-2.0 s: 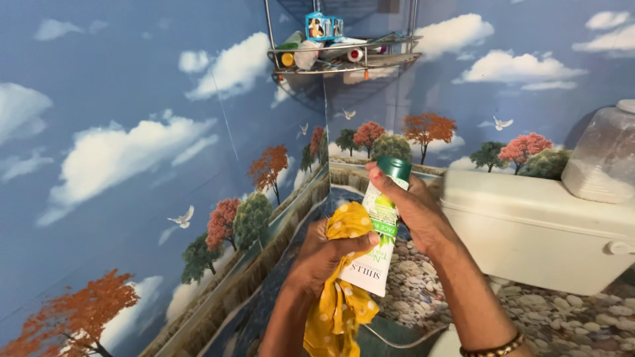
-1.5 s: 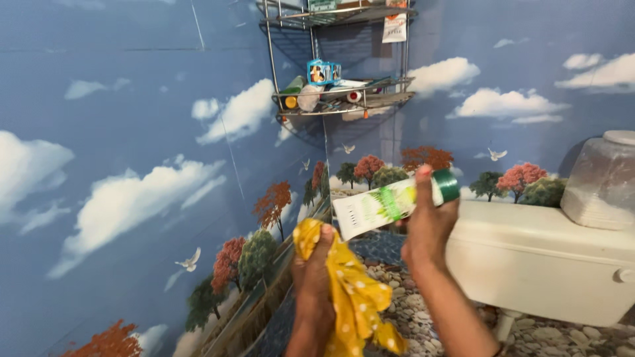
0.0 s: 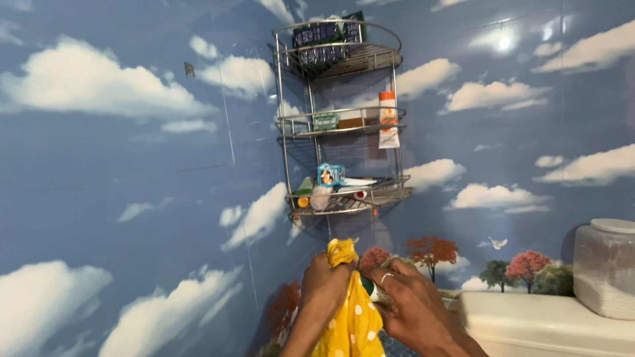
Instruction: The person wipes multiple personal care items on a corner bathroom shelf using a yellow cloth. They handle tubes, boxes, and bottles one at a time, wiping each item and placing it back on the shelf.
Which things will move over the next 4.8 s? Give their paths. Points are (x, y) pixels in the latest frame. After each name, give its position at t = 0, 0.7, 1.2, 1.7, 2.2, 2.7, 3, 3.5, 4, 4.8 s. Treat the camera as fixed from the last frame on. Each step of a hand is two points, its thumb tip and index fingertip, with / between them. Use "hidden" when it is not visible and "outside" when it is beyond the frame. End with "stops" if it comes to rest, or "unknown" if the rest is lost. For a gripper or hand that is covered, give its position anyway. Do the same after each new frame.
yellow polka-dot cloth: (351, 307) (292, 192) (309, 151) (308, 144) stops
green-capped face wash tube: (371, 288) (424, 114) (420, 62) (393, 77) (390, 94) (386, 94) (386, 94) (379, 100) (380, 116) (380, 120)
left hand: (351, 261)/(342, 263) (312, 154)/(306, 123) (335, 111)/(332, 88) (325, 104)/(306, 109) (320, 108)/(298, 115) (320, 109)/(297, 117) (320, 109)/(296, 117) (320, 110)/(298, 117) (320, 110)/(298, 112) (320, 111)/(297, 109)
right hand: (373, 306)/(364, 268) (422, 114)/(427, 85) (425, 51)/(440, 24) (384, 67)/(388, 44) (378, 89)/(383, 71) (374, 85)/(375, 67) (375, 84)/(375, 68) (369, 94)/(369, 77) (375, 105)/(373, 98) (385, 92)/(401, 83)

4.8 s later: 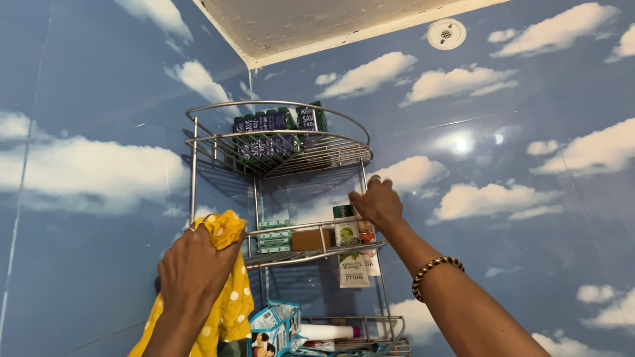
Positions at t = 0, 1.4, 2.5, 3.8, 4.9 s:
yellow polka-dot cloth: (226, 293) outside outside outside hidden
left hand: (245, 232)/(209, 227) (229, 283)/(220, 247) outside/(183, 350) outside unknown
right hand: (353, 198)/(374, 186) (342, 242)/(343, 236) outside/(318, 325) outside unknown

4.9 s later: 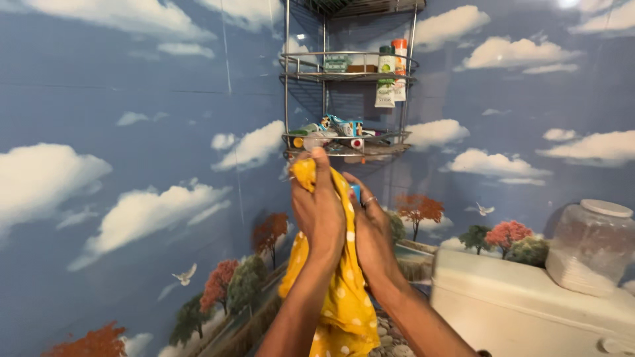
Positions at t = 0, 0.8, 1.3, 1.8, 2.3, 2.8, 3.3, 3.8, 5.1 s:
yellow polka-dot cloth: (342, 278) outside outside (316, 356) (327, 352) (331, 338) outside outside outside
blue-capped face wash tube: (354, 196) (422, 267) (418, 286) (374, 265) (360, 298) (348, 322) (388, 282) (419, 329) (426, 330)
left hand: (318, 156)/(312, 158) (413, 237)/(395, 249) (438, 297)/(391, 281) (371, 279)/(342, 263) (340, 296)/(337, 293) (327, 265)/(331, 252) (372, 290)/(365, 282) (407, 334)/(405, 334) (427, 286)/(392, 281)
right hand: (351, 195)/(342, 176) (436, 249)/(420, 224) (450, 239)/(429, 227) (384, 263)/(383, 241) (392, 266)/(384, 248) (369, 270)/(341, 265) (395, 270)/(378, 257) (448, 274)/(421, 261) (427, 349)/(420, 309)

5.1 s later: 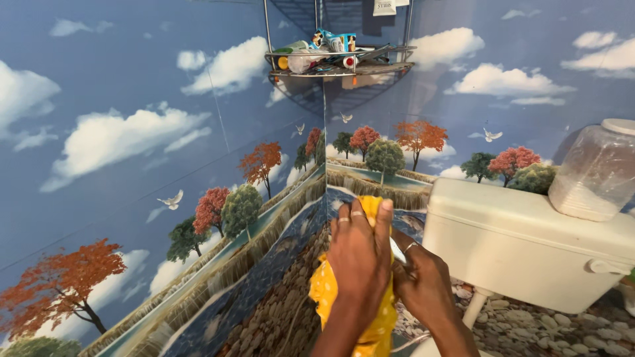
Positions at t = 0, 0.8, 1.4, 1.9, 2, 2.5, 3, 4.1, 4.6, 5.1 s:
yellow polka-dot cloth: (347, 293) (335, 279) (321, 280) (299, 273) (296, 278) (298, 270) (298, 272) (384, 277) (374, 242) (380, 265)
blue-capped face wash tube: (398, 250) (378, 279) (344, 255) (338, 267) (334, 271) (336, 268) (350, 252) (406, 197) (424, 191) (402, 187)
left hand: (387, 203)/(357, 200) (351, 201)/(355, 199) (319, 187)/(314, 195) (291, 187)/(313, 180) (297, 186)/(313, 180) (308, 175)/(310, 184) (341, 194)/(342, 200) (365, 209)/(363, 236) (326, 187)/(317, 189) (367, 176)/(364, 186)
right hand: (394, 267)/(393, 231) (374, 246)/(356, 252) (339, 277)/(339, 230) (341, 239)/(319, 270) (340, 245)/(318, 276) (326, 269)/(321, 282) (345, 277)/(357, 269) (397, 175)/(407, 166) (436, 153)/(429, 151) (419, 168)/(404, 157)

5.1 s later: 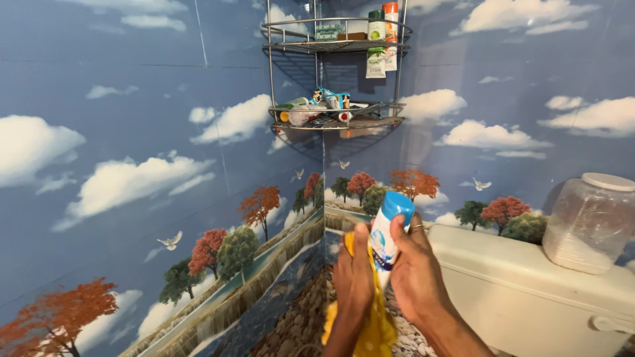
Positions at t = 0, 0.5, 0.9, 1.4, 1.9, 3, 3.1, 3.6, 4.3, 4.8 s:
yellow polka-dot cloth: (371, 312) (322, 302) (321, 289) (335, 306) (283, 272) (252, 181) (267, 179) (256, 125) (253, 34) (258, 43)
blue-capped face wash tube: (388, 236) (373, 249) (369, 277) (360, 256) (335, 224) (284, 156) (282, 147) (381, 48) outside outside
left hand: (357, 224)/(355, 233) (344, 238)/(332, 262) (291, 224)/(318, 253) (361, 284)/(358, 272) (262, 226)/(264, 233) (224, 122)/(262, 150) (262, 118)/(292, 138) (262, 73)/(252, 87) outside outside/(282, 4)
right hand: (401, 219)/(389, 208) (391, 212)/(385, 202) (368, 214)/(359, 212) (373, 193)/(373, 195) (344, 201)/(363, 187) (299, 105)/(301, 93) (288, 91)/(284, 85) (365, 37)/(381, 20) outside outside

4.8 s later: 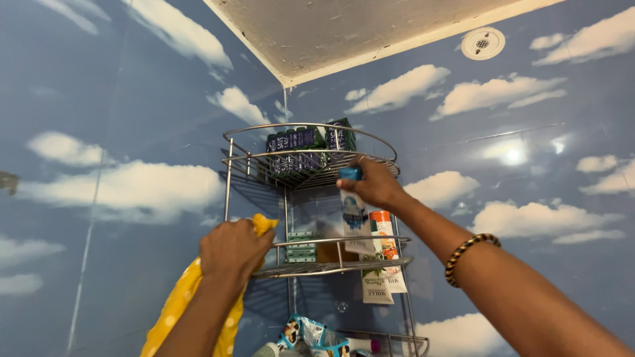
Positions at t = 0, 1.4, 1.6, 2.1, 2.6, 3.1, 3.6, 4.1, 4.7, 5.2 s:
yellow polka-dot cloth: (203, 297) (212, 306) (217, 309) (229, 319) outside outside outside outside outside outside
blue-capped face wash tube: (354, 211) (369, 253) (369, 260) stops
white bottle with clear cap: outside outside outside outside outside outside outside outside (304, 331) outside
left hand: (273, 229)/(249, 237) (263, 235)/(243, 243) (262, 235)/(244, 243) (259, 236)/(241, 241) (269, 304)/(237, 291) outside/(229, 347) outside outside outside outside
right hand: (336, 184)/(347, 173) (355, 228)/(366, 216) (357, 228)/(366, 220) (370, 207)/(377, 209) (356, 337)/(361, 331) outside outside outside outside/(296, 326) outside

